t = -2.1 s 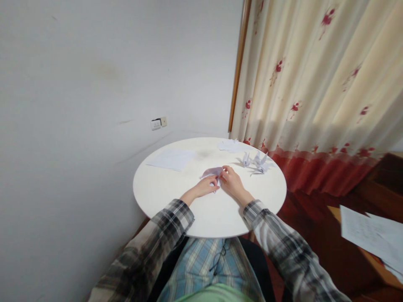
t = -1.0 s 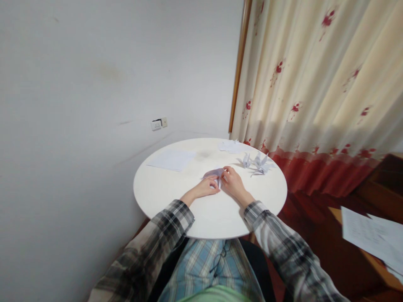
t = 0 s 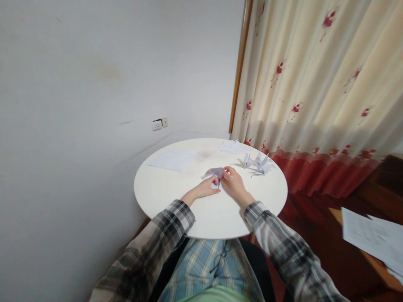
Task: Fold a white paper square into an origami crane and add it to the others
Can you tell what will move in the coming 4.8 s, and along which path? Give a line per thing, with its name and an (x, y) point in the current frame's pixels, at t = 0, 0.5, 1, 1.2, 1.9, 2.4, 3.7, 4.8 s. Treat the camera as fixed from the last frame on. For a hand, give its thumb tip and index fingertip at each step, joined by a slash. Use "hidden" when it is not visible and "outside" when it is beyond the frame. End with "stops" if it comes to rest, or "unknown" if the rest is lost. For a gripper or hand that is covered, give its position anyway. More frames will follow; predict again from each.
left hand: (220, 191)/(218, 186) (220, 187)/(218, 186) (217, 183)/(218, 180) (216, 182)/(217, 181) (219, 184)/(215, 183) (216, 185)/(216, 182) (211, 183)/(214, 180) (215, 182)/(217, 181)
right hand: (223, 178)/(221, 178) (223, 178)/(221, 178) (222, 180)/(216, 170) (219, 182)/(220, 164) (213, 190)/(218, 172) (213, 192)/(217, 172) (214, 188)/(214, 176) (218, 184)/(215, 177)

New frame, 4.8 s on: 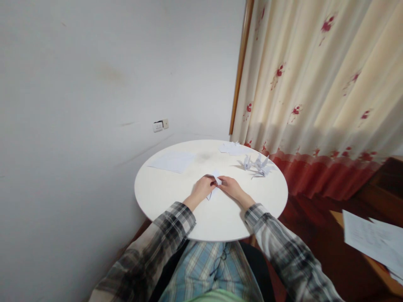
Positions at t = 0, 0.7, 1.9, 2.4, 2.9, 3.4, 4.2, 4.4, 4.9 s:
left hand: (215, 184)/(218, 183) (212, 182)/(217, 180) (208, 173)/(207, 168) (207, 176)/(211, 176) (217, 183)/(217, 182) (215, 184)/(213, 183) (216, 184)/(214, 185) (218, 182)/(213, 185) (215, 176)/(212, 182)

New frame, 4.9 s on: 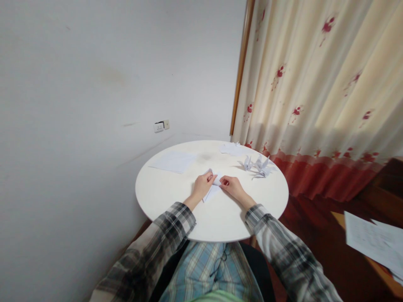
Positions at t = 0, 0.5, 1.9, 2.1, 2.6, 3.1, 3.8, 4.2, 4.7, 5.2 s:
partly folded white origami paper: (213, 185) (217, 177) (220, 176) (220, 176) (222, 175) (223, 175) (223, 175) (222, 176) (219, 183) (216, 178)
left hand: (216, 176)/(213, 183) (215, 176)/(214, 169) (216, 184)/(221, 182) (221, 189)/(226, 187) (224, 192)/(228, 186) (223, 189)/(225, 189) (216, 181)/(213, 186) (213, 180)/(210, 183) (216, 183)/(220, 183) (218, 188)/(223, 187)
right hand: (221, 186)/(220, 183) (226, 183)/(224, 183) (228, 182)/(228, 183) (229, 182)/(229, 183) (229, 181)/(231, 182) (231, 180)/(232, 181) (231, 180)/(232, 182) (231, 181)/(232, 182) (229, 182)/(224, 181) (230, 181)/(225, 181)

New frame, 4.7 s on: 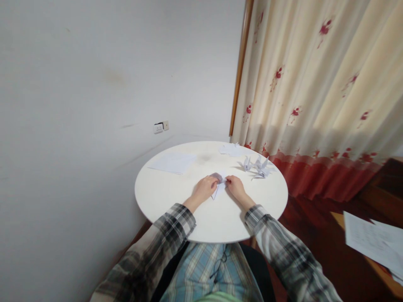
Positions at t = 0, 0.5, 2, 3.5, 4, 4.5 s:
partly folded white origami paper: (219, 184) (215, 179) stops

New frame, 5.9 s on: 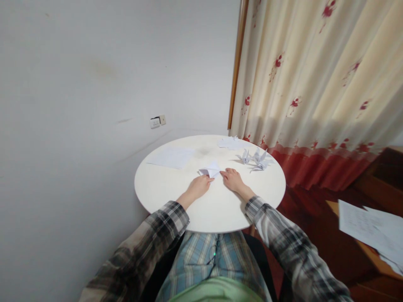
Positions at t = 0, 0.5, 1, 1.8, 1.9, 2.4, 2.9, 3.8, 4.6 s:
partly folded white origami paper: (212, 171) (212, 171) (216, 179) (214, 178) (213, 178) (212, 182) stops
left hand: (208, 182)/(214, 181) (209, 183)/(215, 183) (211, 185)/(218, 189) (212, 170)/(215, 171) (209, 167)/(213, 168) (213, 169)/(215, 161) (215, 168)/(216, 168) (217, 172)/(215, 166) (218, 172)/(216, 174)
right hand: (225, 177)/(220, 173) (224, 176)/(222, 173) (222, 177)/(219, 176) (219, 177)/(224, 180) (219, 177)/(224, 180) (219, 176)/(223, 180) (219, 177)/(222, 181) stops

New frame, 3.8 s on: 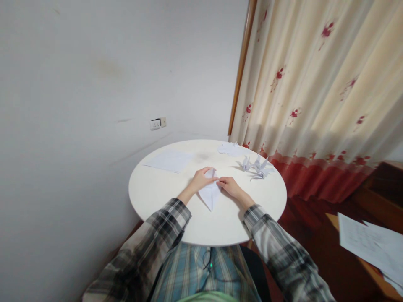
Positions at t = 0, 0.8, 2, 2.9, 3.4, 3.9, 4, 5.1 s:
left hand: (217, 178)/(215, 171) (218, 177)/(215, 180) (213, 170)/(213, 172) stops

